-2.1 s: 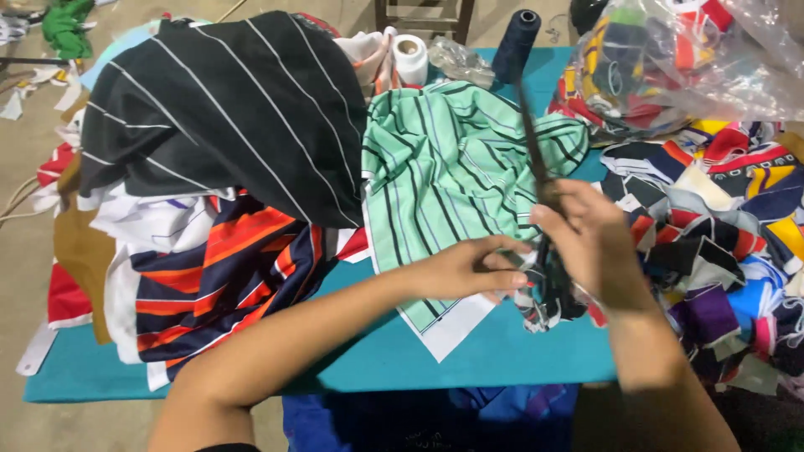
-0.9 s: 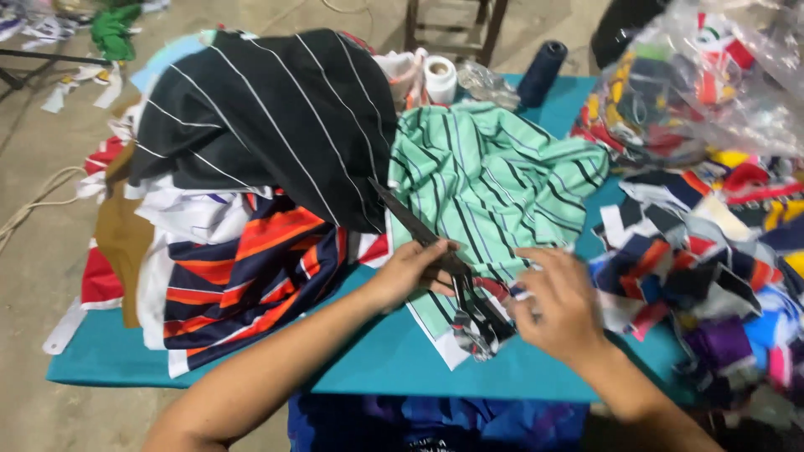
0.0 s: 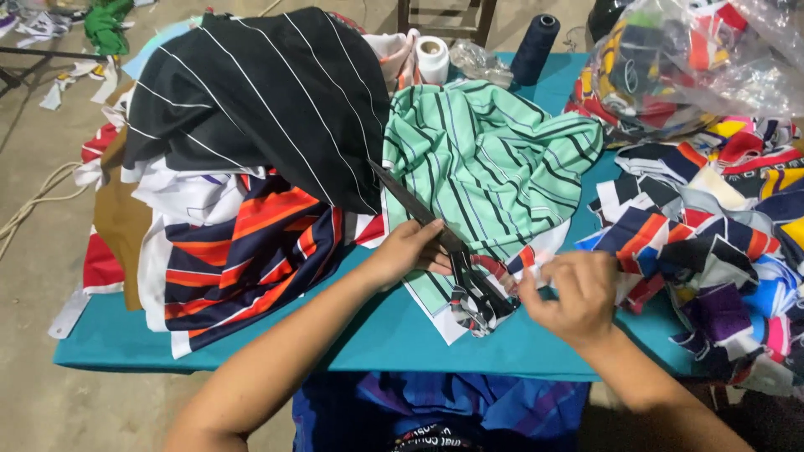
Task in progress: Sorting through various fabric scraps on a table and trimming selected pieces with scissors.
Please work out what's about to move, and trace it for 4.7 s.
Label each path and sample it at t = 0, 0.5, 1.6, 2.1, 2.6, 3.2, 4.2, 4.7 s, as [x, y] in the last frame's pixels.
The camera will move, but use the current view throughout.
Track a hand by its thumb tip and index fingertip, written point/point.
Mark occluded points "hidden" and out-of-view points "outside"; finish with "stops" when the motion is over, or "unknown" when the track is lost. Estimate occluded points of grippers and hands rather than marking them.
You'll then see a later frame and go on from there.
large black scissors with cloth-wrapped handles: [447, 242] [448, 238] [553, 180] [532, 129] [551, 128] [541, 138] [482, 177] [559, 178]
mint green striped fabric: [480, 180] [480, 180] [473, 178] [474, 192] [478, 195] [483, 202] [477, 198] [484, 199]
left hand: [446, 223]/[454, 239] [443, 219]/[452, 242] [512, 265]/[505, 244] [499, 307]/[497, 289] [481, 295]/[504, 292] [466, 85]/[472, 89] [440, 65]/[455, 110] [435, 97]/[427, 100]
right hand: [541, 271]/[550, 282] [469, 299]/[471, 261] [523, 244]/[533, 212] [516, 185]/[534, 162] [522, 185]/[551, 159] [515, 190]/[543, 163] [535, 219]/[518, 186] [594, 236]/[586, 203]

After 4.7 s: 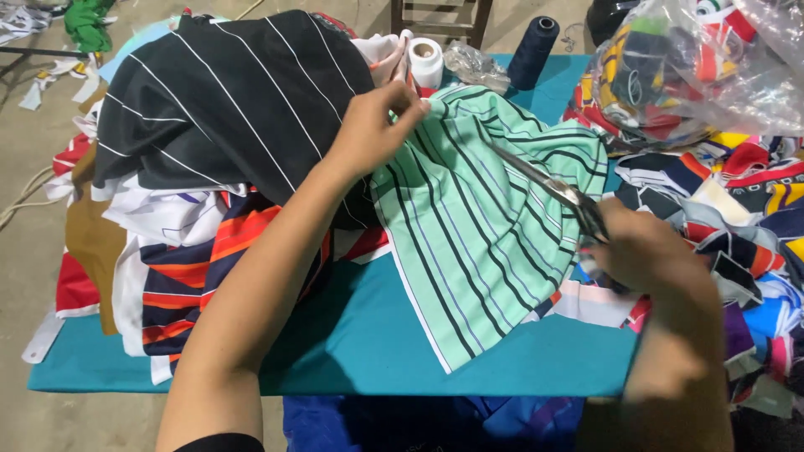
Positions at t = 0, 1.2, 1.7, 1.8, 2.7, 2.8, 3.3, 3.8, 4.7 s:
large black scissors with cloth-wrapped handles: [559, 192] [526, 112] [544, 118] [541, 116] [537, 116] [539, 116] [547, 114] [542, 114] [514, 129]
left hand: [428, 107]/[420, 110] [424, 131]/[417, 107] [413, 107]/[417, 83] [399, 100]/[408, 59] [449, 127]/[449, 113] [456, 135]/[454, 109] [441, 129]/[447, 108] [495, 340]/[504, 290] [472, 299]/[468, 306]
right hand: [595, 255]/[587, 219] [550, 173]/[557, 150] [544, 182]/[545, 149] [543, 180]/[546, 146] [541, 180]/[546, 144] [543, 181]/[549, 142] [549, 179]/[559, 139] [544, 178]/[559, 138] [523, 206]/[530, 171]

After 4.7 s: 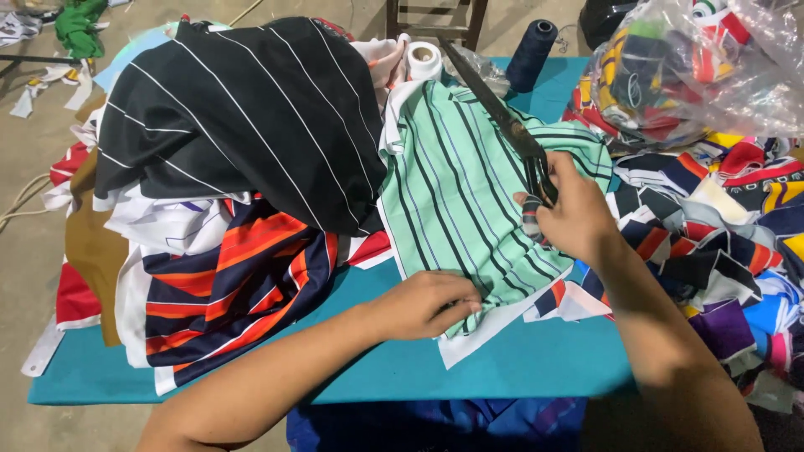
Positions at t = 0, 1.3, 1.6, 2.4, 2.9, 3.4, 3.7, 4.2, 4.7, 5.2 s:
large black scissors with cloth-wrapped handles: [516, 132] [508, 209] [543, 234] [581, 186] [528, 137] [539, 139] [548, 137] [572, 128] [573, 135] [519, 147]
mint green striped fabric: [475, 201] [476, 191] [479, 198] [487, 210] [483, 206] [481, 208] [488, 220] [488, 220] [492, 203] [487, 200]
left hand: [479, 302]/[474, 309] [456, 260]/[454, 281] [473, 302]/[460, 305] [475, 373]/[482, 338] [479, 327]/[496, 312] [490, 345]/[507, 339] [492, 323]/[503, 320] [463, 177]/[458, 162] [440, 105]/[439, 74] [414, 140]/[431, 113]
right hand: [527, 207]/[532, 172] [543, 267]/[532, 223] [591, 290]/[572, 256] [585, 251]/[591, 227] [513, 188]/[539, 164] [527, 181]/[555, 159] [535, 176]/[565, 156] [549, 171]/[581, 151] [547, 176]/[588, 155] [544, 206]/[550, 167]

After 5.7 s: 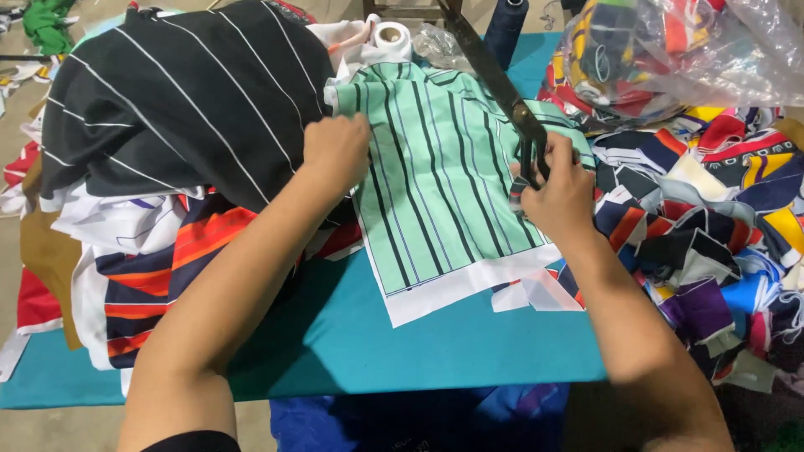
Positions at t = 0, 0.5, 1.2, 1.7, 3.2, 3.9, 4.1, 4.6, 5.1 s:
large black scissors with cloth-wrapped handles: [519, 116] [501, 126] [496, 129] [500, 125] [486, 150] [489, 131] [489, 105] [461, 111] [467, 117]
mint green striped fabric: [447, 181] [446, 177] [443, 168] [437, 164] [435, 158] [439, 153] [438, 148] [431, 141] [431, 143]
left hand: [366, 152]/[354, 130] [372, 180]/[361, 173] [388, 200]/[394, 191] [390, 206]/[402, 182] [404, 239]/[427, 240] [413, 212]/[425, 187] [410, 214]/[420, 188] [387, 193]/[383, 152] [392, 206]/[414, 198]
right hand: [515, 171]/[538, 143] [515, 186]/[522, 155] [500, 182]/[521, 153] [499, 182]/[518, 150] [509, 230]/[513, 179] [491, 164]/[467, 146] [461, 168]/[481, 107] [433, 175]/[462, 130] [429, 185]/[464, 136]

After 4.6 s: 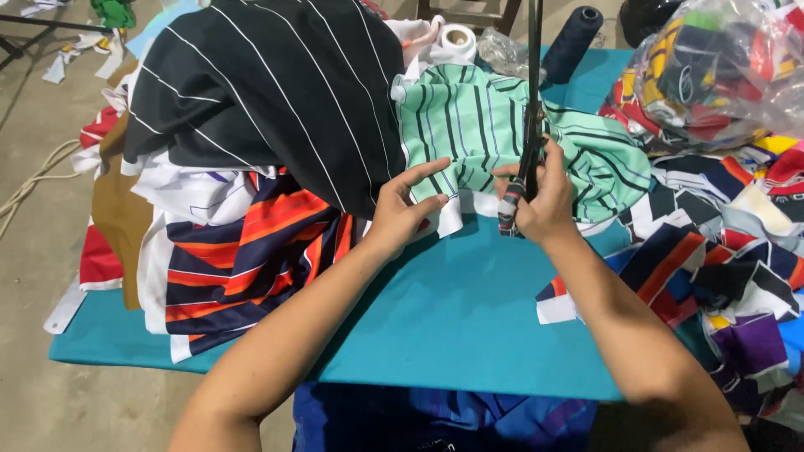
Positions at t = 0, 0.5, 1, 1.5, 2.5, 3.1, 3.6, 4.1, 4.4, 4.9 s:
large black scissors with cloth-wrapped handles: [534, 119] [540, 126] [517, 141] [521, 236] [488, 259] [479, 264] [480, 272] stops
left hand: [450, 193]/[451, 153] [452, 207]/[477, 201] [456, 209]/[473, 193] [448, 192]/[452, 161] [445, 196]/[438, 151] [450, 210]/[443, 154] [448, 192]/[449, 160] [454, 213]/[450, 158] [454, 218]/[451, 156] [454, 222]/[455, 161]
right hand: [496, 180]/[531, 138] [490, 189]/[533, 145] [538, 195]/[504, 178] [572, 255]/[507, 245] [563, 286]/[476, 280] [491, 315]/[471, 285] [485, 331]/[471, 294] [488, 329]/[472, 296] [482, 327]/[468, 294] [479, 338]/[467, 298]

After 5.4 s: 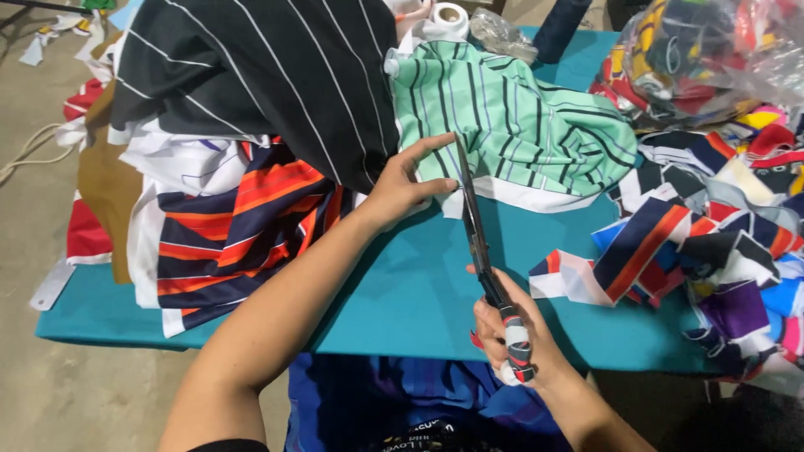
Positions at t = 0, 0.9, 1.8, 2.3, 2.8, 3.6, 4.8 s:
large black scissors with cloth-wrapped handles: [477, 245] [468, 240] [466, 240] [470, 243] [469, 247] [485, 258] [517, 112]
left hand: [454, 182]/[454, 134] [452, 195]/[447, 129] [451, 186]/[448, 126] [451, 190]/[450, 131] [450, 195]/[449, 130] [424, 141]/[439, 129] [439, 165]/[451, 139]
right hand: [476, 304]/[466, 268] [467, 294]/[457, 265] [466, 298]/[455, 266] [471, 301]/[459, 269] [465, 301]/[457, 269] [485, 333]/[490, 271] [505, 170]/[538, 133]

